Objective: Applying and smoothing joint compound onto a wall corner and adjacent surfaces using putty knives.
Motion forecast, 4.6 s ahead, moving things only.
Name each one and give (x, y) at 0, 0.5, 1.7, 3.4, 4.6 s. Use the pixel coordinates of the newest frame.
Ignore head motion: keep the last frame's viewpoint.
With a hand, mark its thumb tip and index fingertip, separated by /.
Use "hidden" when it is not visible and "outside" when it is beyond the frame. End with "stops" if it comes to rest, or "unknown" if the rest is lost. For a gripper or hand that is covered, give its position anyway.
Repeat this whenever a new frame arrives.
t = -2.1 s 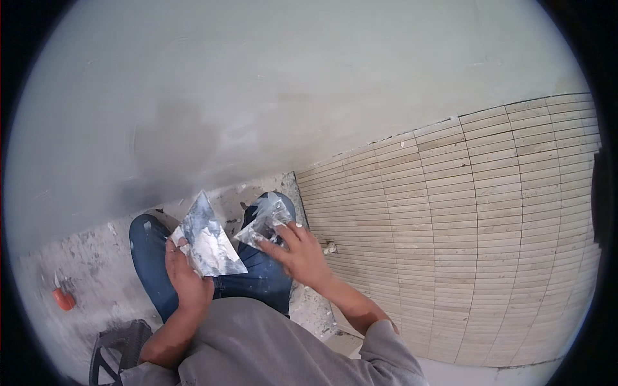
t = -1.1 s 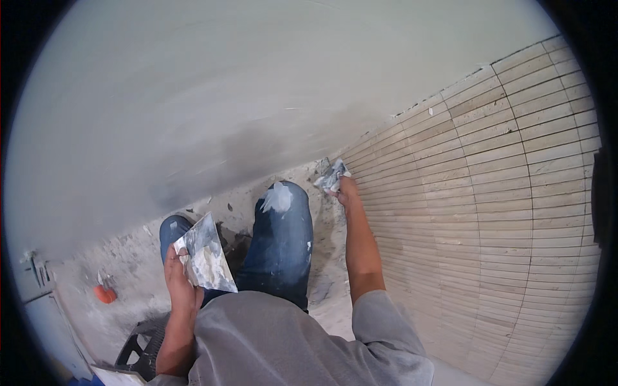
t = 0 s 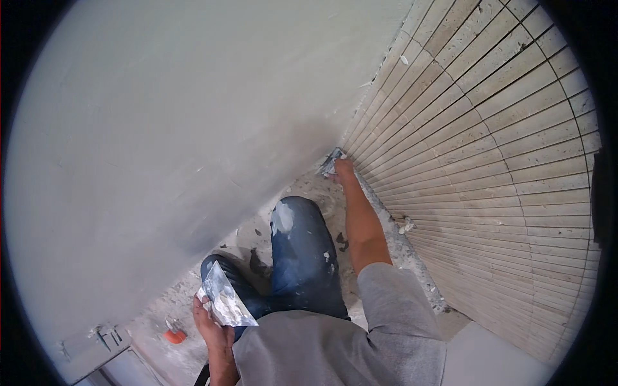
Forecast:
wide steel putty knife with a mound of compound: (225, 297) (219, 304) (217, 302) (231, 278) (206, 309)
steel putty knife with a smeared blade: (333, 161) (319, 160) (344, 145) (267, 258) (262, 278)
left hand: (199, 302)/(206, 290) (197, 305)/(203, 294) (197, 309)/(199, 292) (226, 290)/(215, 279) (186, 306)/(188, 293)
right hand: (335, 159)/(336, 159) (327, 157)/(332, 155) (350, 139)/(351, 132) (290, 278)/(278, 256) (269, 269)/(265, 268)

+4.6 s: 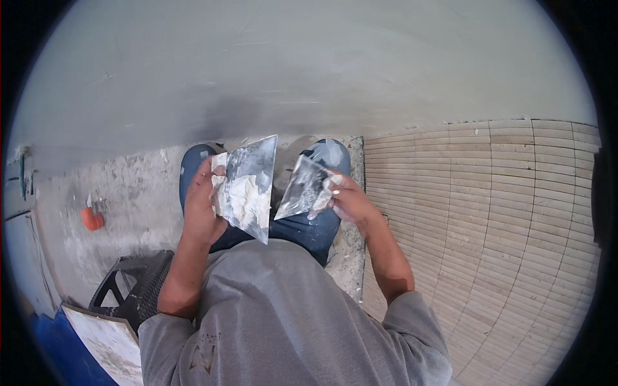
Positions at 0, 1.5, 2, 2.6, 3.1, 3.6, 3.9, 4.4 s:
wide steel putty knife with a mound of compound: (245, 187) (225, 185) (251, 187) stops
steel putty knife with a smeared blade: (307, 189) (396, 175) (386, 146) (388, 140) (397, 125) (384, 144) (384, 135) (403, 126)
left hand: (219, 170)/(233, 157) (199, 170)/(209, 159) (232, 170)/(240, 161) (248, 169)/(255, 161) (236, 173)/(247, 164) stops
right hand: (324, 183)/(316, 182) (408, 182)/(403, 168) (392, 150)/(389, 147) (394, 141)/(391, 139) (407, 120)/(403, 117) (391, 145)/(387, 143) (392, 136)/(387, 132) (413, 124)/(409, 119)

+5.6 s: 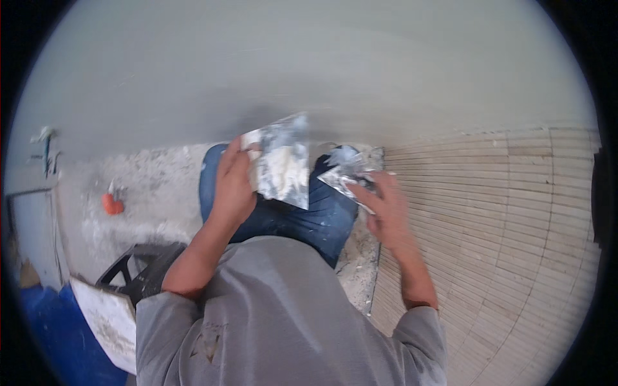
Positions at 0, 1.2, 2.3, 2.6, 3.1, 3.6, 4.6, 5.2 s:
wide steel putty knife with a mound of compound: (280, 162) (247, 166) (254, 168) (250, 169) (252, 169) (255, 170) (261, 170) (264, 170)
steel putty knife with a smeared blade: (352, 176) (391, 194) (404, 150) (408, 143) (406, 156) (408, 143) (409, 142) (462, 130)
left hand: (251, 158)/(255, 140) (229, 172)/(224, 154) (231, 159)/(239, 147) (228, 161)/(235, 149) (228, 162)/(237, 149) (231, 162)/(240, 149) (238, 161)/(247, 149) (242, 161)/(253, 150)
right hand: (369, 209)/(346, 185) (395, 203)/(394, 188) (410, 155)/(406, 151) (417, 144)/(413, 140) (414, 157)/(409, 154) (415, 141)/(413, 137) (418, 139)/(415, 135) (474, 131)/(468, 126)

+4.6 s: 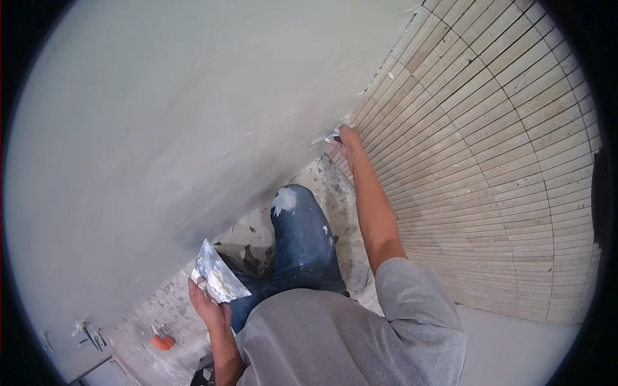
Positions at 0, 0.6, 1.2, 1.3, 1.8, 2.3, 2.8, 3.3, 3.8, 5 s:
wide steel putty knife with a mound of compound: (217, 275) (218, 274) (234, 263) (227, 260) (210, 269) (212, 273) (201, 266) (208, 282) stops
steel putty knife with a smeared blade: (332, 136) (358, 91) (300, 212) (264, 256) (252, 243) (226, 272) (250, 271) (339, 162) (330, 144) (335, 128)
left hand: (197, 282)/(198, 268) (199, 281)/(201, 266) (232, 280)/(218, 266) (226, 282)/(211, 269) (185, 275)/(184, 258) (187, 274)/(189, 260) (191, 280)/(180, 268) (184, 288)/(188, 274) (188, 287)/(190, 274) (188, 288)/(193, 272)
right hand: (338, 126)/(333, 124) (369, 80)/(361, 81) (320, 218)/(310, 202) (281, 266)/(267, 249) (287, 249)/(251, 257) (259, 282)/(235, 286) (279, 273)/(254, 271) (348, 165)/(343, 157) (338, 142)/(334, 139) (340, 130)/(338, 125)

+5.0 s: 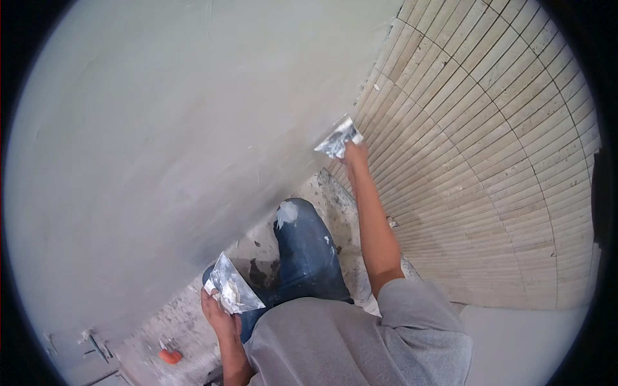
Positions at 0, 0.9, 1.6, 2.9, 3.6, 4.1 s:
wide steel putty knife with a mound of compound: (230, 287) (230, 287) (232, 286) (232, 287) (262, 255) (225, 263)
steel putty knife with a smeared blade: (339, 139) (336, 135) (347, 152) (359, 92) (328, 192) (273, 237)
left hand: (207, 293)/(211, 278) (211, 293)/(211, 281) (211, 292)/(214, 281) (209, 291)/(215, 283) (249, 271)/(243, 260) (223, 277)/(211, 266)
right hand: (344, 140)/(341, 135) (343, 124)/(337, 124) (355, 147)/(347, 145) (367, 81)/(362, 83) (341, 196)/(335, 181) (294, 254)/(275, 243)

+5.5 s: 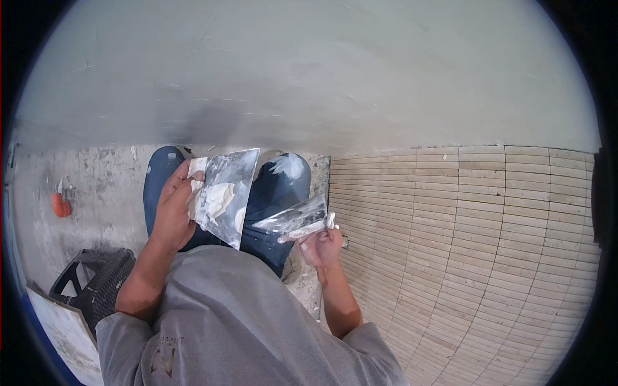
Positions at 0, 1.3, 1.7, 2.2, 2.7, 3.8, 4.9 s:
wide steel putty knife with a mound of compound: (223, 194) (234, 185) (190, 168) (197, 181) (205, 185) (200, 189) (204, 187)
steel putty knife with a smeared blade: (301, 219) (288, 192) (315, 221) (356, 173) (354, 162) (363, 149) (371, 141)
left hand: (197, 175)/(209, 162) (209, 169)/(218, 156) (173, 185)/(163, 161) (172, 179)/(177, 158) (182, 181)/(188, 161) (182, 181)/(189, 168) (184, 181)/(192, 163)
right hand: (335, 217)/(308, 211) (287, 235)/(277, 217) (345, 226)/(325, 214) (363, 182)/(360, 174) (364, 165)/(360, 161) (367, 148)/(364, 143) (377, 139)/(372, 136)

